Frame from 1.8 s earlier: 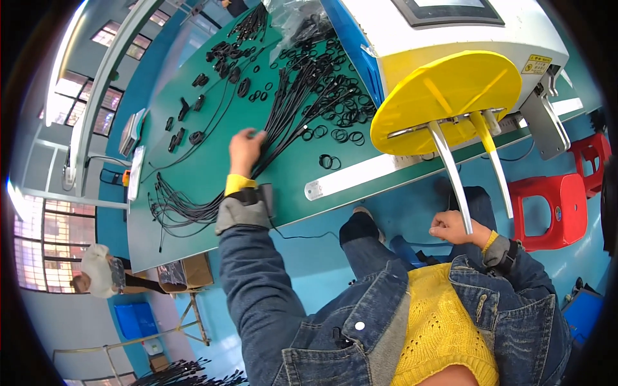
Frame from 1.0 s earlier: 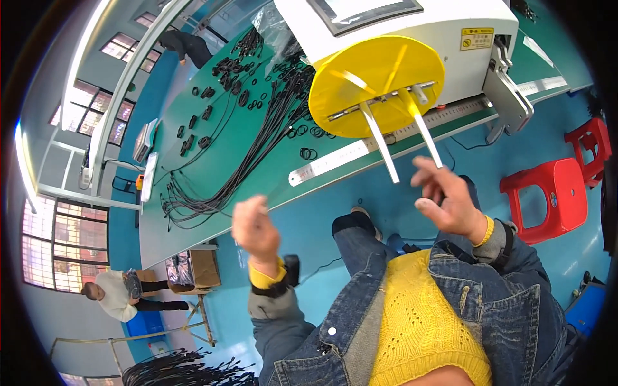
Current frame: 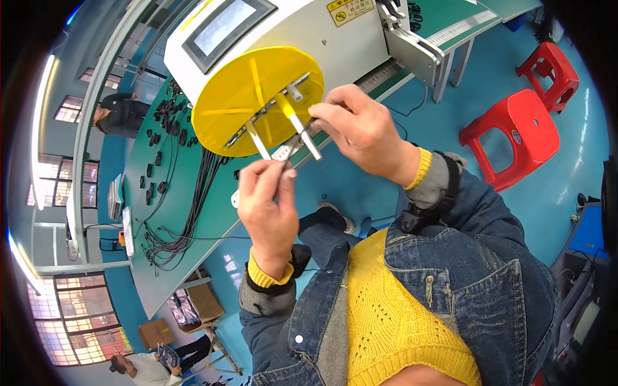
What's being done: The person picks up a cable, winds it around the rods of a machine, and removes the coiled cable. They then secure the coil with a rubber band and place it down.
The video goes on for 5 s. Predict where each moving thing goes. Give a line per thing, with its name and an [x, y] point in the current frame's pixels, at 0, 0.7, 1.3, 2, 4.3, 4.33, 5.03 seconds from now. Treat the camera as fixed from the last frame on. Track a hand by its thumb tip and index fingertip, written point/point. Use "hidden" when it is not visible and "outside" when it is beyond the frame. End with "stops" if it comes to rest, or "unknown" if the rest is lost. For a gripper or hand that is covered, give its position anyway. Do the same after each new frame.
black cable: [288, 162] [259, 109] [257, 118] [251, 136] [287, 142] [288, 142] [298, 141]
left hand: [286, 167]/[281, 156] [252, 124]/[249, 121] [248, 131]/[249, 129] [247, 158]/[245, 151] [298, 160]/[256, 126] [296, 158]/[255, 125] [300, 157]/[283, 155]
right hand: [325, 121]/[318, 110] [350, 100]/[355, 94] [305, 106]/[310, 93] [362, 134]/[363, 132] [298, 156]/[294, 95] [298, 157]/[294, 97] [301, 155]/[304, 120]

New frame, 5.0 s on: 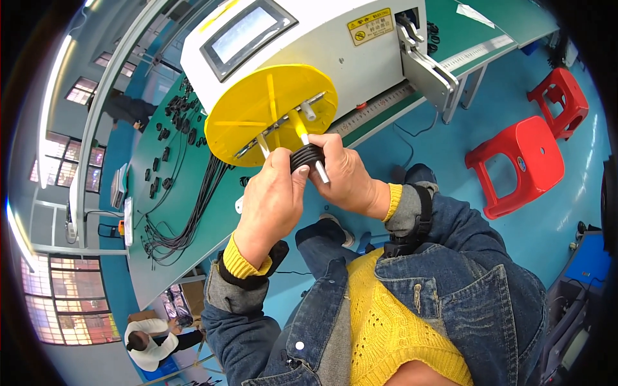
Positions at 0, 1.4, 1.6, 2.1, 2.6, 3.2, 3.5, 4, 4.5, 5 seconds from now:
black cable: [305, 157] [348, 237] [345, 239] [324, 228] [314, 209] [334, 231] [345, 232] [332, 226] [203, 205] [143, 179]
black rubber band: hidden hidden hidden hidden [327, 204] [347, 213] [344, 228] hidden hidden hidden
left hand: [306, 173]/[289, 170] [358, 238]/[360, 245] [354, 232]/[358, 242] [339, 229]/[343, 230] [324, 202]/[328, 201] [345, 236]/[347, 232] [358, 246]/[361, 239] [354, 243]/[354, 227] [203, 202]/[222, 201] [210, 169]/[206, 169]
right hand: [306, 171]/[313, 137] [347, 229]/[346, 227] [349, 231]/[348, 229] [325, 176]/[321, 165] [326, 204]/[332, 211] [360, 216]/[349, 216] [347, 236]/[335, 226] [323, 231]/[338, 216] [356, 238]/[367, 234] [368, 231]/[373, 227]

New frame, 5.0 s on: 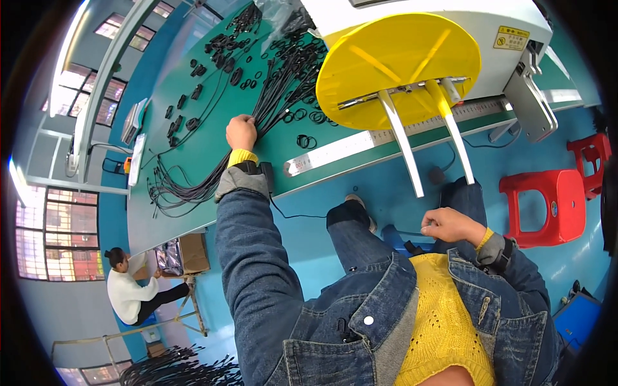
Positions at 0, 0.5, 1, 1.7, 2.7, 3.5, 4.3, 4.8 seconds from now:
black cable: hidden [239, 125] [154, 112] [346, 232] [383, 93] [383, 123] [430, 133] [421, 132]
yellow winding disc with rods: [398, 71] [398, 71] [398, 71] [398, 71] [398, 71] [397, 73] [395, 72] [378, 73]
left hand: [253, 118]/[247, 116] [235, 120]/[235, 121] [159, 103]/[160, 94] [340, 235]/[338, 217] [367, 106]/[363, 100] [362, 143]/[359, 122] [425, 149]/[424, 115] [414, 152]/[405, 98]
right hand: [423, 232]/[427, 229] [421, 236]/[425, 234] [427, 230]/[426, 221] [458, 226]/[456, 210] [444, 112]/[450, 110] [444, 180]/[445, 179] [431, 162]/[438, 142] [425, 149]/[447, 81]

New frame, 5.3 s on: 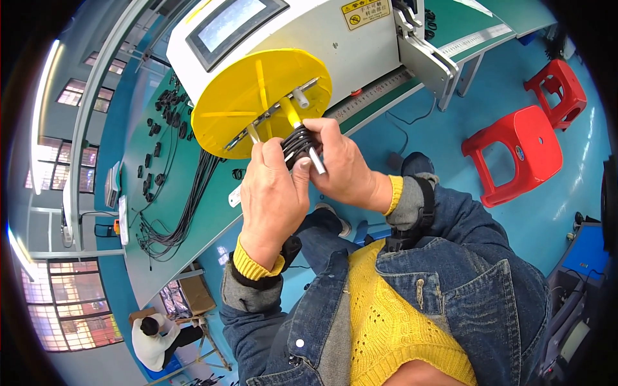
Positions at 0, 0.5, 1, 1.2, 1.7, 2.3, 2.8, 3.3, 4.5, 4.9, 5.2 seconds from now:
black cable: [297, 145] [316, 167] [341, 222] [343, 224] [348, 227] [301, 218] [294, 210] [292, 209] [324, 217] [334, 226] [181, 186]
black rubber band: hidden hidden hidden hidden hidden hidden [306, 138] [309, 191] [327, 212] hidden hidden
left hand: [299, 158]/[283, 148] [316, 179]/[299, 179] [345, 207]/[354, 209] [351, 213]/[360, 222] [364, 235]/[363, 237] [320, 214]/[320, 217] [311, 202]/[312, 203] [304, 197]/[307, 197] [347, 225]/[344, 218] [353, 233]/[349, 233] [174, 186]/[193, 179]
right hand: [298, 158]/[309, 123] [314, 174]/[326, 149] [343, 209]/[344, 197] [344, 212]/[346, 200] [349, 221]/[341, 210] [317, 163]/[315, 155] [313, 151]/[316, 147] [308, 189]/[312, 192] [342, 197]/[345, 197] [325, 228]/[339, 215] [351, 226]/[360, 221]

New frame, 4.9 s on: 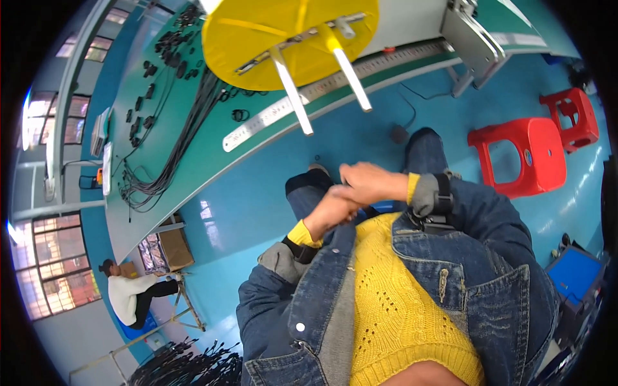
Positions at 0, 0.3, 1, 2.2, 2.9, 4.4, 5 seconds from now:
black cable: [345, 186] [172, 122] [119, 114] hidden hidden hidden hidden
black cable: hidden hidden hidden [281, 48] [269, 73] [326, 71] [319, 75]
yellow winding disc with rods: [291, 39] [291, 39] [291, 39] [291, 39] [291, 39] [300, 25] [298, 28]
left hand: [359, 198]/[355, 197] [164, 123]/[187, 118] [179, 73]/[180, 73] [268, 68]/[270, 60] [261, 95]/[256, 82] [310, 89]/[298, 58] [312, 95]/[279, 49]
right hand: [331, 188]/[347, 175] [360, 190]/[368, 186] [382, 186]/[386, 183] [349, 48]/[353, 43] [394, 134]/[397, 134] [349, 110]/[358, 92] [327, 97]/[348, 30]

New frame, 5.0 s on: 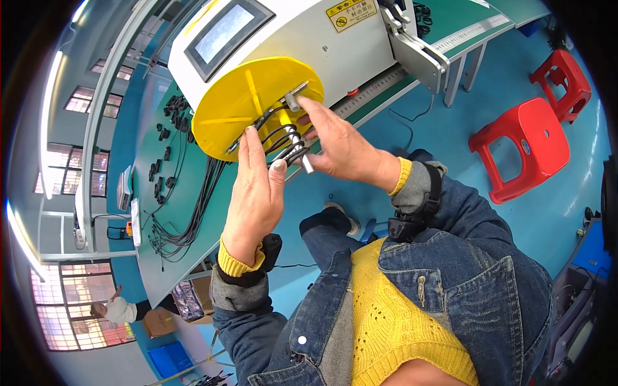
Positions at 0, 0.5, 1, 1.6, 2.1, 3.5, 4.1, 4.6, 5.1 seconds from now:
black cable: [283, 144] [286, 145] [288, 144] [292, 146] [328, 197] [374, 182] [357, 194] [364, 193] [330, 216]
bunch of black rubber bands: hidden hidden hidden hidden hidden [431, 22] [411, 14] [458, 38] [329, 120]
left hand: [279, 163]/[249, 131] [282, 158]/[269, 135] [283, 158]/[272, 142] [291, 160]/[277, 154] [326, 210]/[315, 198] [386, 189]/[384, 190] [368, 192]/[368, 193] [376, 194]/[376, 195] [342, 214]/[343, 213]
right hand: [296, 158]/[298, 98] [286, 161]/[303, 105] [305, 145]/[309, 102] [298, 159]/[300, 132] [333, 190]/[335, 178] [438, 144]/[435, 143] [411, 17]/[410, 15] [455, 39]/[443, 36] [330, 130]/[323, 113]

